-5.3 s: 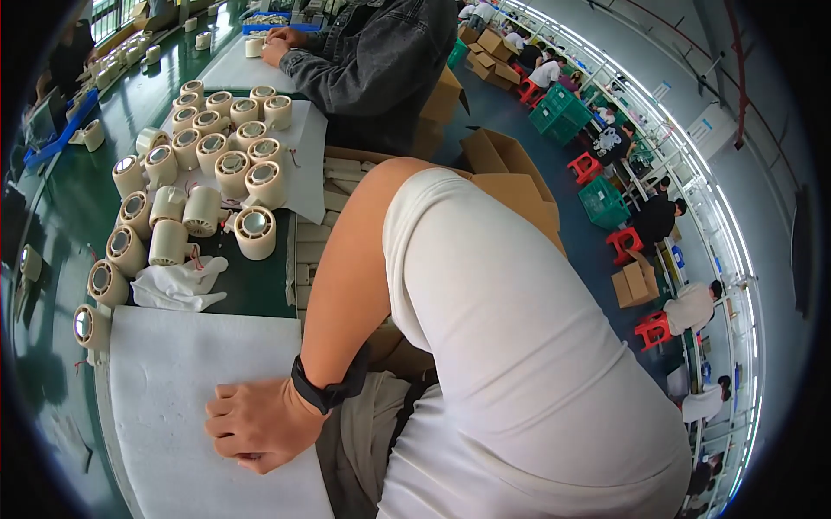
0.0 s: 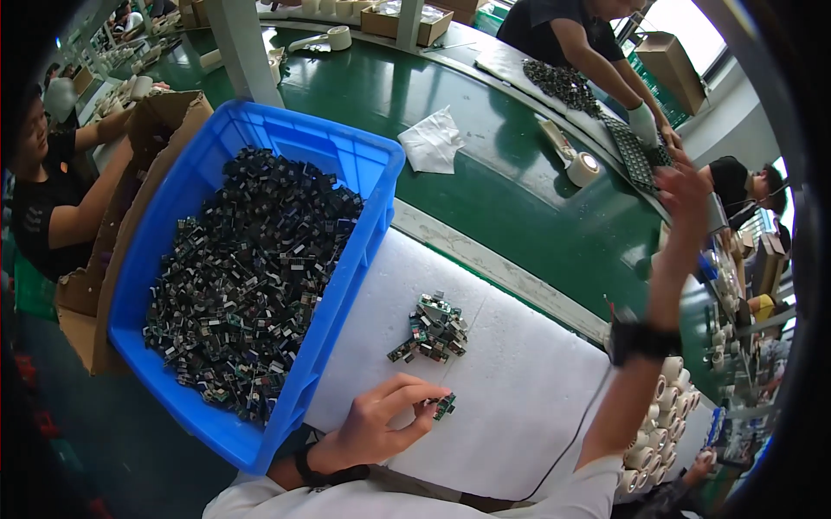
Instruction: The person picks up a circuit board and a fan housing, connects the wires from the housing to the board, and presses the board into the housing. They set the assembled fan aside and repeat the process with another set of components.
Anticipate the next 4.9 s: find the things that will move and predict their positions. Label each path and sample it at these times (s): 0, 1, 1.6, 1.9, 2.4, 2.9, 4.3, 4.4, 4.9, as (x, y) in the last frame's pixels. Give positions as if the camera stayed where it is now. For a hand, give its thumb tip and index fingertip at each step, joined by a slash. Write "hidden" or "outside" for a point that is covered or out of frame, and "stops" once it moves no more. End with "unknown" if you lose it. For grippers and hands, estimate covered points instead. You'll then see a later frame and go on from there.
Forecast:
cream handheld fan housing: (573, 157) (549, 423) (548, 443) (544, 441) (540, 443) (530, 447) (524, 447) stops
small green circuit board: (441, 405) (423, 397) (472, 463) (471, 460) (480, 434) (476, 450) stops
left hand: (431, 409)/(445, 394) (418, 402)/(431, 385) (458, 461)/(484, 454) (459, 465)/(481, 452) (466, 439)/(486, 422) (458, 452)/(485, 439) (460, 449)/(484, 434) (460, 448)/(483, 433) (457, 447)/(484, 442)
right hand: (673, 189)/(676, 161) (563, 426)/(560, 388) (505, 437)/(508, 424) (499, 445)/(502, 436) (495, 450)/(500, 442) (486, 461)/(492, 453) (491, 463)/(497, 457) (491, 457)/(497, 450) (491, 453)/(495, 448)

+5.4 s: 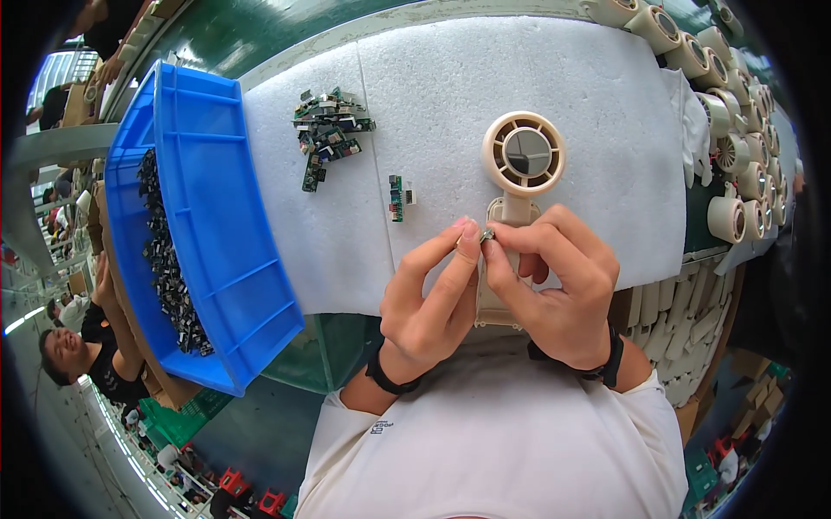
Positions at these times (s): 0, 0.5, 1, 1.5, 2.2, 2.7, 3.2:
cream handheld fan housing: (517, 202) (511, 207) outside outside stops
small green circuit board: (486, 235) (497, 236) outside hidden hidden hidden hidden
left hand: (461, 251)/(471, 224) (468, 252)/(483, 231) (427, 211)/(406, 179) (430, 216)/(426, 187) (430, 227)/(427, 198) (419, 224)/(420, 193) (421, 227)/(420, 198)
right hand: (493, 248)/(494, 231) (527, 192)/(517, 105) outside outside (384, 302)/(252, 233) (358, 69)/(336, 61) (372, 84)/(354, 80)

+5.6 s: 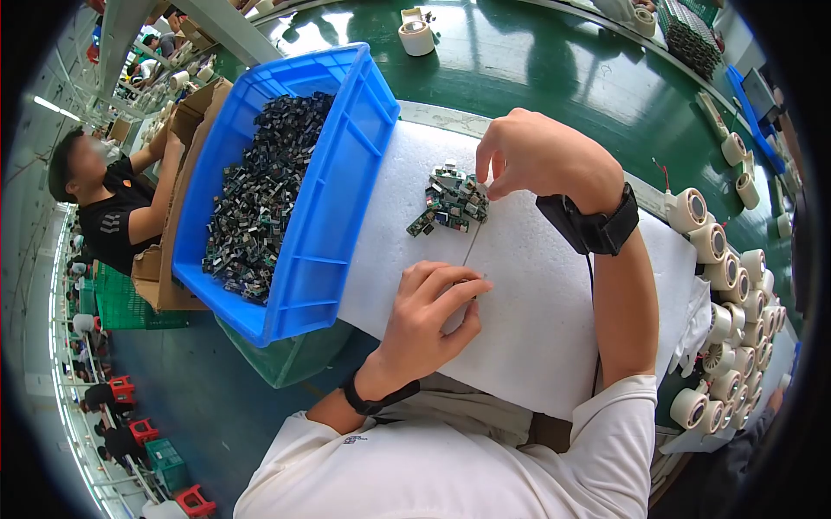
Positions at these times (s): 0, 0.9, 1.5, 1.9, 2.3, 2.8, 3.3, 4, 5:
cream handheld fan housing: (747, 186) (747, 186) (747, 186) (747, 186) (747, 186) (747, 186) (747, 186) (747, 186) (676, 119)
small green circuit board: (480, 192) (500, 178) (496, 178) (495, 178) (497, 179) (500, 183) (483, 185) (450, 168) hidden
right hand: (498, 195)/(491, 179) (520, 179)/(516, 165) (515, 182)/(509, 166) (515, 183)/(510, 168) (518, 182)/(511, 169) (515, 182)/(515, 171) (502, 184)/(503, 174) (465, 177)/(472, 165) (664, 123)/(691, 132)

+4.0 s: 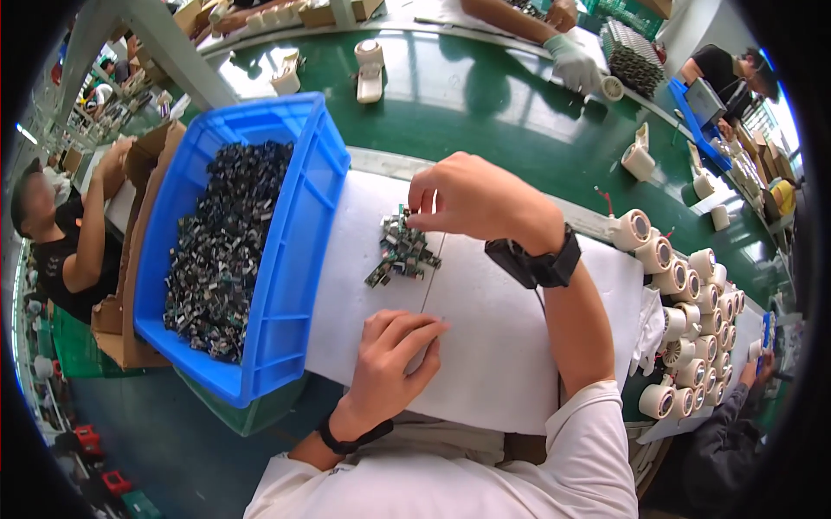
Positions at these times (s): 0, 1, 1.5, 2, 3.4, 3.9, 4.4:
cream handheld fan housing: (639, 154) (618, 142) (578, 331) (535, 313) (527, 330) (526, 329) (520, 337)
small green circuit board: hidden (437, 331) (429, 321) (458, 360) (456, 364) (461, 359) (470, 351)
left hand: (429, 344)/(441, 328) (419, 344)/(425, 325) (445, 353)/(437, 342) (466, 369)/(465, 342) (466, 379)/(475, 356) (466, 376)/(478, 353) (462, 374)/(464, 345)
right hand: (419, 224)/(425, 211) (606, 149)/(633, 153) (600, 349)/(581, 296) (530, 323)/(560, 279) (492, 363)/(487, 345) (492, 355)/(493, 340) (484, 358)/(487, 345)

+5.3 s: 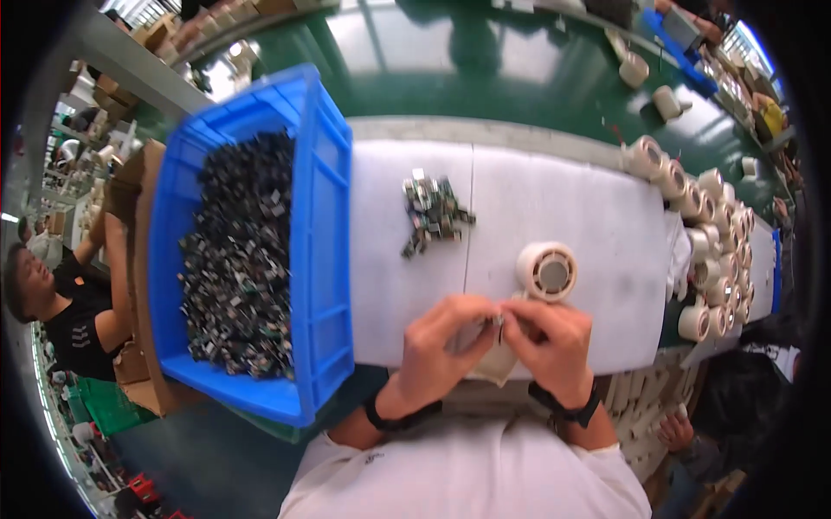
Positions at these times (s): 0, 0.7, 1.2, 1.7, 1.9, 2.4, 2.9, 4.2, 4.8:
cream handheld fan housing: (531, 297) (532, 290) (537, 288) (533, 300) (537, 294) (554, 289) (537, 286) (546, 276) (539, 279)
small green circuit board: (497, 319) (483, 303) (492, 290) (503, 307) (511, 308) (535, 303) (518, 295) (527, 306) (523, 306)
left hand: (491, 325)/(491, 309) (493, 311)/(486, 289) (484, 307)/(487, 280) (481, 314)/(498, 293) (493, 319)/(510, 297) (509, 323)/(521, 305) (510, 308)/(514, 288) (518, 321)/(523, 307) (515, 319)/(519, 302)
right hand: (508, 316)/(509, 305) (505, 311)/(509, 304) (519, 306)/(520, 303) (514, 316)/(517, 311) (522, 312)/(528, 304) (552, 300)/(555, 299) (527, 325)/(537, 313) (544, 328)/(557, 322) (538, 335)/(542, 323)

